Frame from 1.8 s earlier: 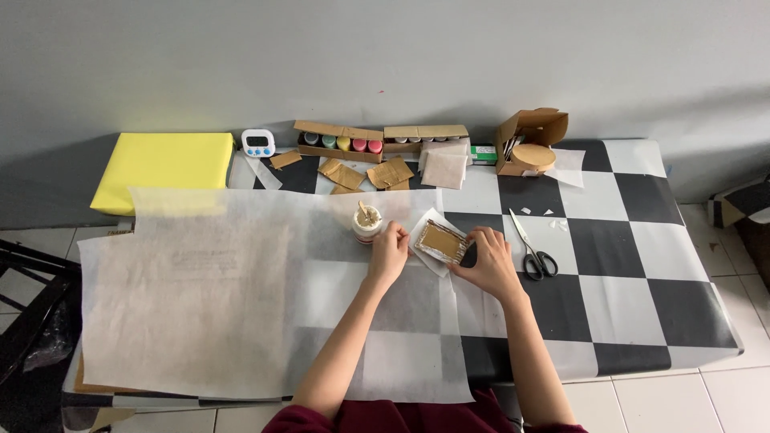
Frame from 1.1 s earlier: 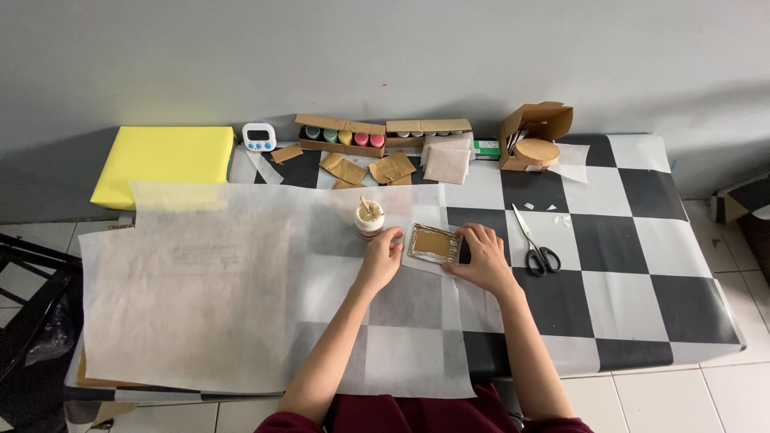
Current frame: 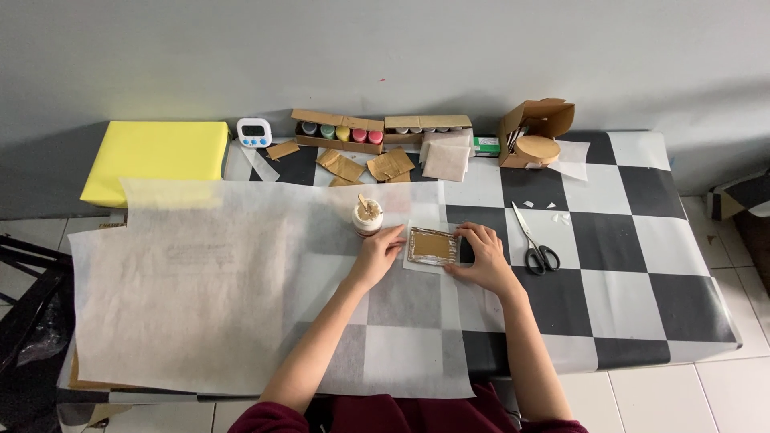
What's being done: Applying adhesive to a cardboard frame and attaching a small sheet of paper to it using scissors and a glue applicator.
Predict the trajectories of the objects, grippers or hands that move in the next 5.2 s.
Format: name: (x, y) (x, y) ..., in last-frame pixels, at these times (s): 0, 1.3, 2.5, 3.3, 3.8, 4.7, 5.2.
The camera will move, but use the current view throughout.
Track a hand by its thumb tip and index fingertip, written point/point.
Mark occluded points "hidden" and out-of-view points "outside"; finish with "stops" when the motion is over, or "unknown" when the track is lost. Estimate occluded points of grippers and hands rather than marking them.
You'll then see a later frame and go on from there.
left hand: (399, 247)/(406, 226) (404, 253)/(409, 237) (400, 257)/(407, 235) (401, 257)/(410, 237) (397, 260)/(411, 241) (396, 268)/(410, 245) (401, 264)/(410, 246)

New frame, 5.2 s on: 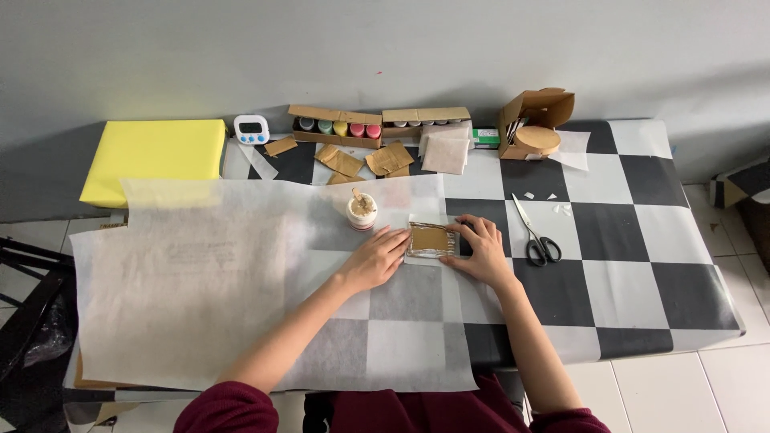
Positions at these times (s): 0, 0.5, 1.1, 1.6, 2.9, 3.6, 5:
right hand: (440, 260)/(448, 228) (440, 262)/(448, 228) (441, 261)/(448, 228) (445, 255)/(454, 224) (461, 246)/(455, 240) (458, 249)/(456, 242) (453, 251)/(455, 243)

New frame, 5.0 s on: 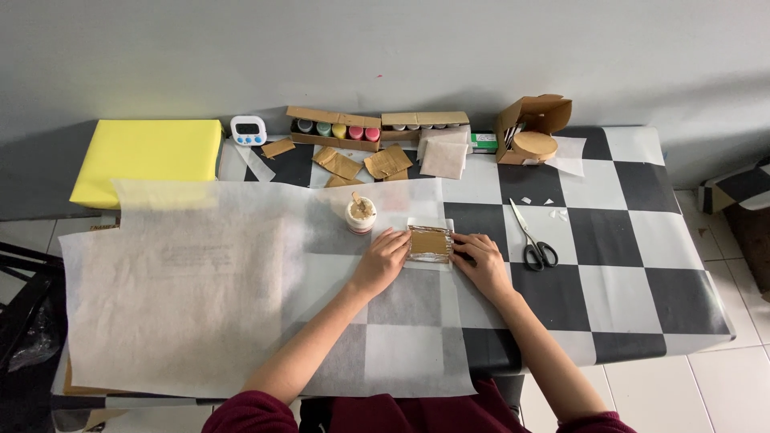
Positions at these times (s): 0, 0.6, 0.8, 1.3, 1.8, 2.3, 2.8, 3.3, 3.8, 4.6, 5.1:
left hand: (408, 249)/(409, 244) (410, 253)/(410, 243) (411, 253)/(410, 243) (407, 252)/(411, 243) (405, 252)/(409, 246) (401, 259)/(408, 253) (409, 261)/(405, 257) (410, 271)/(407, 257) (409, 269)/(403, 256) (412, 272)/(406, 256) (408, 257)/(404, 256)
right hand: (451, 255)/(452, 247) (457, 265)/(451, 247) (454, 265)/(450, 247) (453, 256)/(452, 246) (453, 260)/(456, 260) (452, 269)/(452, 261) (451, 271)/(453, 260) (455, 261)/(456, 261) (450, 273)/(453, 264) (453, 263)/(455, 264) (453, 261)/(456, 263)

